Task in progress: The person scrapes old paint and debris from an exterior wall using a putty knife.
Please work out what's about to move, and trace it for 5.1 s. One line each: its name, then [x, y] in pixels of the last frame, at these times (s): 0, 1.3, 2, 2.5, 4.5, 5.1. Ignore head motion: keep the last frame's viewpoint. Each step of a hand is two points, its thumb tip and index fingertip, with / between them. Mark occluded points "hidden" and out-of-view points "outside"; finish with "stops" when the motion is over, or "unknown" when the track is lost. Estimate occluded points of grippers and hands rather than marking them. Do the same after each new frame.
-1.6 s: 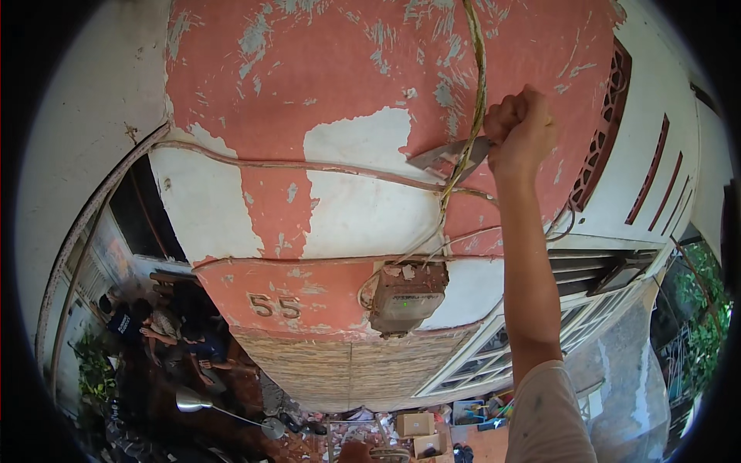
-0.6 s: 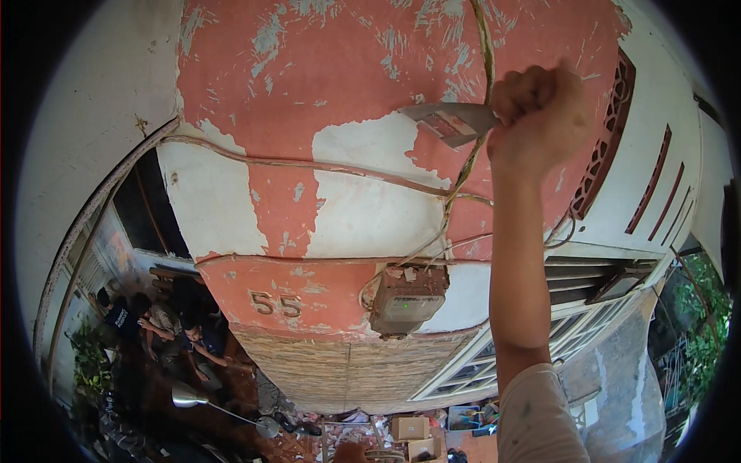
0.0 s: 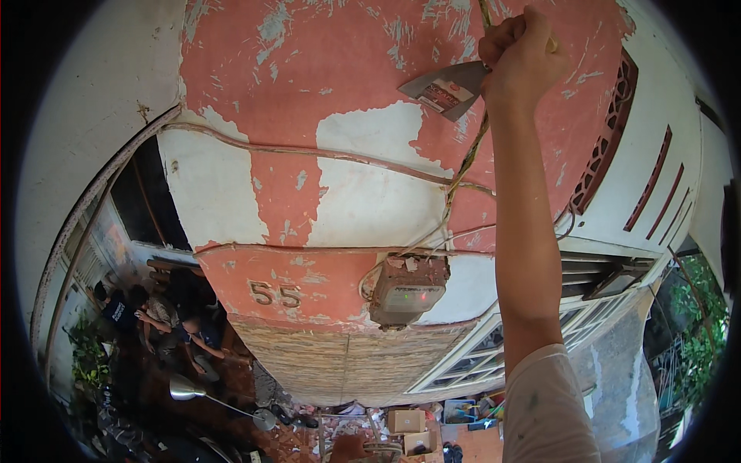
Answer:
right hand: [527, 11]/[522, 46] outside/[514, 26] [527, 9]/[518, 33] [526, 8]/[522, 39] outside/[519, 20] [522, 2]/[514, 28]

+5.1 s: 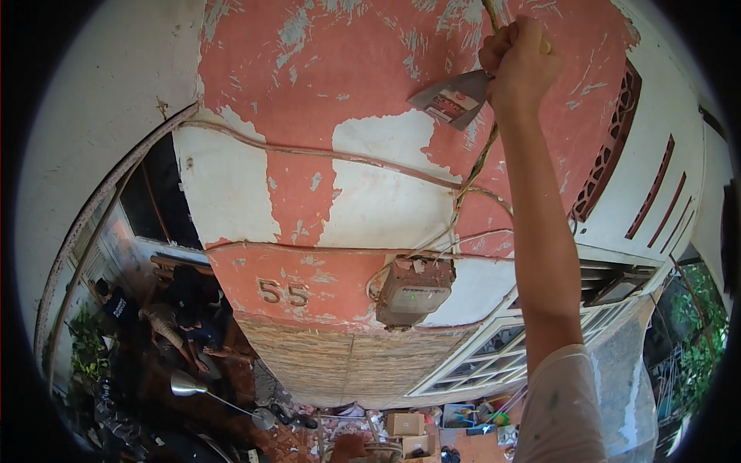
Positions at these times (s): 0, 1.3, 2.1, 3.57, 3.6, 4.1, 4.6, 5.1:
metal putty knife with red label: [467, 90] [402, 62] [404, 54] [345, 78] [342, 83] [333, 384] [334, 311] [334, 310]
right hand: [531, 19]/[523, 44] outside outside outside/[326, 15] outside/[333, 19] [339, 376]/[334, 365] [352, 371]/[347, 351] [328, 342]/[316, 337]

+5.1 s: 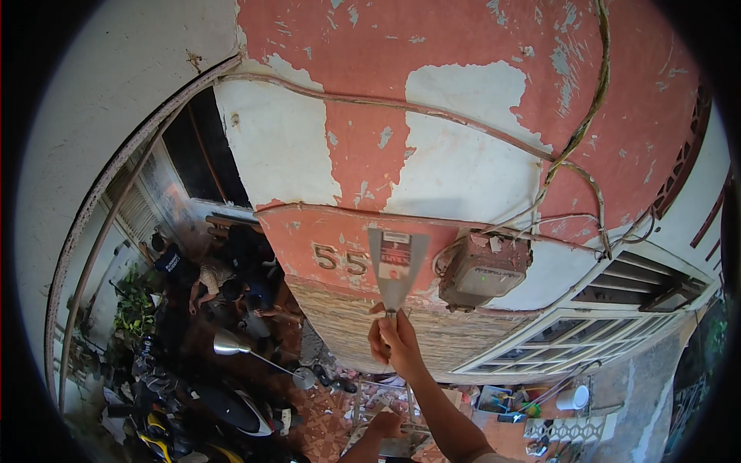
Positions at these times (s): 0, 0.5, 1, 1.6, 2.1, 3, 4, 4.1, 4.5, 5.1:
metal putty knife with red label: [394, 284] [364, 217] [366, 211] [372, 217] [417, 389] [409, 399] [340, 191] [339, 174] [344, 171] [345, 164]
left hand: [407, 437]/[400, 424] [409, 435]/[402, 422] [407, 433]/[403, 422] [409, 435]/[407, 421] [408, 434]/[410, 414] [415, 408]/[415, 406] [341, 218]/[340, 172] [342, 204]/[349, 166] [348, 196]/[357, 161] [348, 190]/[362, 156]
right hand: [382, 320]/[369, 312] [377, 254]/[386, 212] [375, 239]/[389, 201] [373, 245]/[388, 214] [416, 403]/[415, 408] [411, 418]/[410, 413] [376, 419]/[385, 418] stops

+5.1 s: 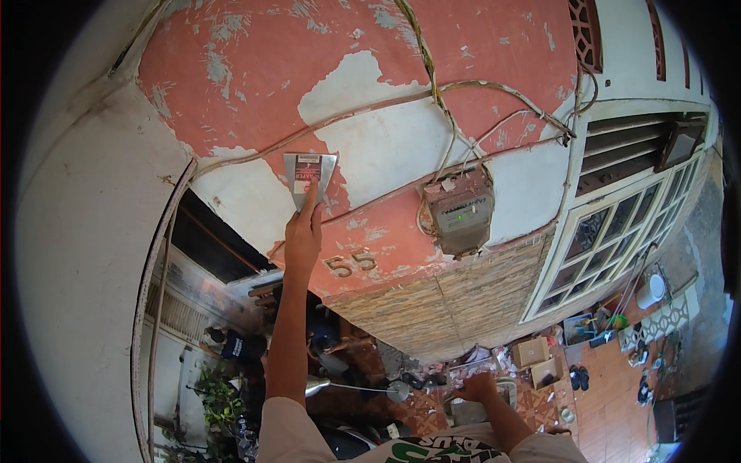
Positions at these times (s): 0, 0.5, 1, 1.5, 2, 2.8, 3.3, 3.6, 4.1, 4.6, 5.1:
metal putty knife with red label: [307, 191] [308, 188] [307, 184] [311, 178] [314, 190] [314, 186] [316, 203] [317, 158] [321, 184] [315, 192] [323, 181]
left hand: [320, 208]/[315, 180] [319, 209]/[313, 180] [319, 204]/[313, 174] [326, 199]/[316, 169] [325, 207]/[318, 179] [329, 200]/[319, 172] [331, 213]/[319, 189] [337, 180]/[322, 152] [339, 201]/[325, 175] stops

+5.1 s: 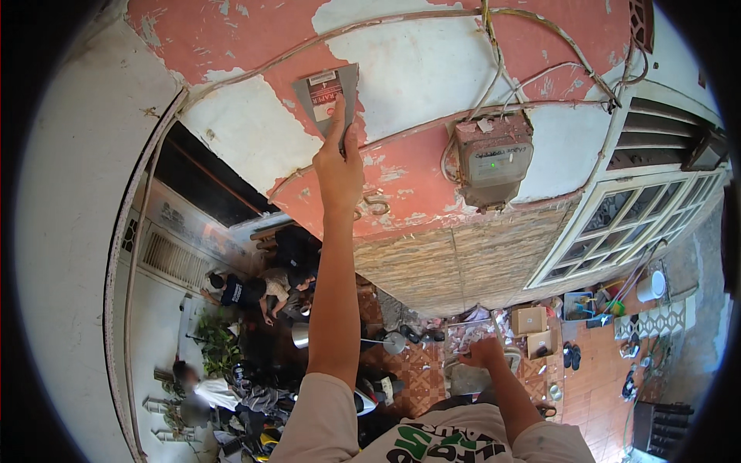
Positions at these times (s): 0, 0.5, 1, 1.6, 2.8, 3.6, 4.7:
metal putty knife with red label: [331, 110] [326, 120] [344, 139] [313, 179] [320, 112] [318, 123] [325, 121]
left hand: [350, 131]/[338, 101] [349, 128]/[335, 99] [362, 165]/[344, 132] [309, 199]/[314, 192] [335, 139]/[326, 105] [341, 145]/[329, 112] [346, 146]/[331, 110]

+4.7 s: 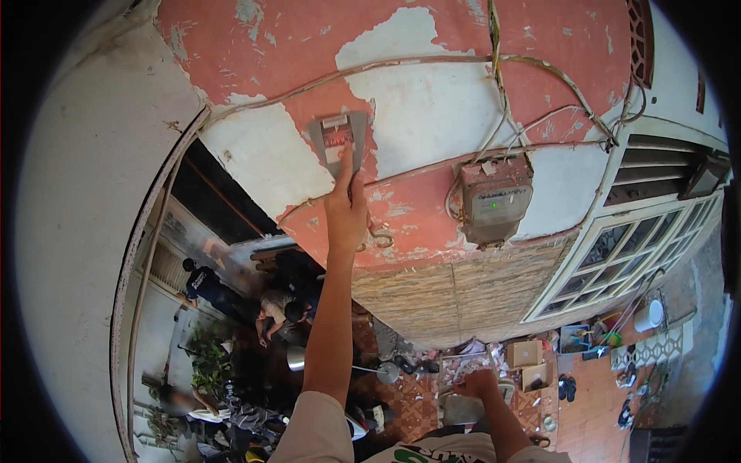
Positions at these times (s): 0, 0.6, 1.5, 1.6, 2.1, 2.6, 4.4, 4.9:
metal putty knife with red label: [340, 154] [340, 108] [346, 142] [346, 138] [351, 144] [347, 153] [345, 132] [345, 121]
left hand: [358, 179]/[347, 144] [365, 135]/[349, 104] [366, 164]/[353, 135] [368, 161]/[355, 131] [370, 166]/[357, 136] [367, 172]/[356, 142] [368, 155]/[355, 122] [361, 150]/[349, 116]

